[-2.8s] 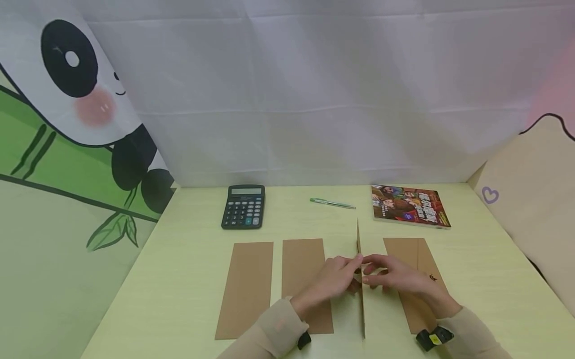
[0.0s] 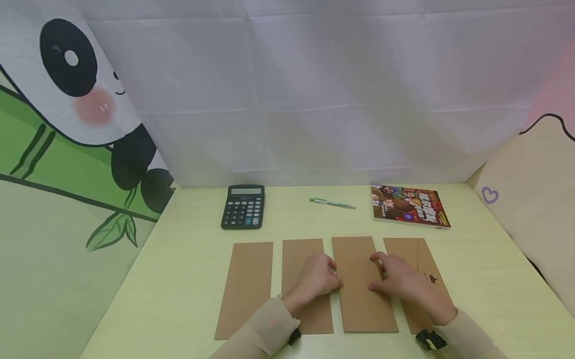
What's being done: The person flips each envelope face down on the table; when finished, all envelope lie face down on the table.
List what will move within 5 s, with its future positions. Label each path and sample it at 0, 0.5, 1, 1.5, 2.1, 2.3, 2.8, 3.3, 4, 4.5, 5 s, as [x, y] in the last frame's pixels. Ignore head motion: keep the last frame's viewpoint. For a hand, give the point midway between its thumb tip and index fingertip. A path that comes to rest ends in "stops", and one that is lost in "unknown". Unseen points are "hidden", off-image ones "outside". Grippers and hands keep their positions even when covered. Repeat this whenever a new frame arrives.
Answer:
left hand: [330, 277] [331, 280] [332, 280] [335, 279] [366, 280] [375, 281] [386, 280] stops
right hand: [360, 271] [359, 272] [360, 271] [367, 267] [398, 262] [405, 262] [419, 263] [423, 264] [425, 270] [426, 269] [432, 269]

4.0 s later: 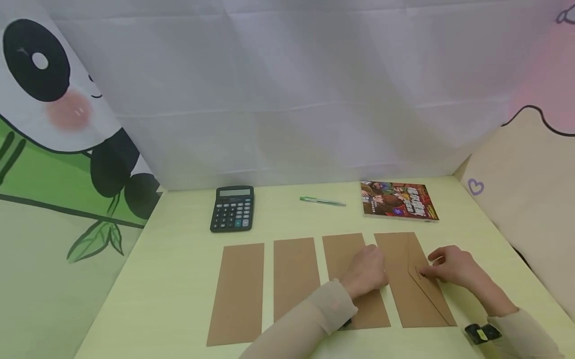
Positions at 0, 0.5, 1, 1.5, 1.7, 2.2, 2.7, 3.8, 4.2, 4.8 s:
left hand: [370, 274] [372, 274] [374, 276] [388, 274] [392, 270] [396, 268] [403, 259] [408, 257] [407, 256] [397, 251]
right hand: [416, 265] [416, 264] [421, 263] [425, 256] [424, 254] [422, 251] [412, 255] [404, 260] stops

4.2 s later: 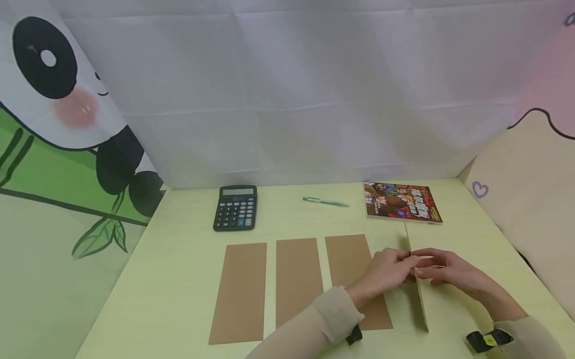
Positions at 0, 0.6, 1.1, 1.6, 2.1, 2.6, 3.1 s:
left hand: [410, 257] [400, 252] [393, 258] [378, 277] [378, 279] [381, 279] [386, 278]

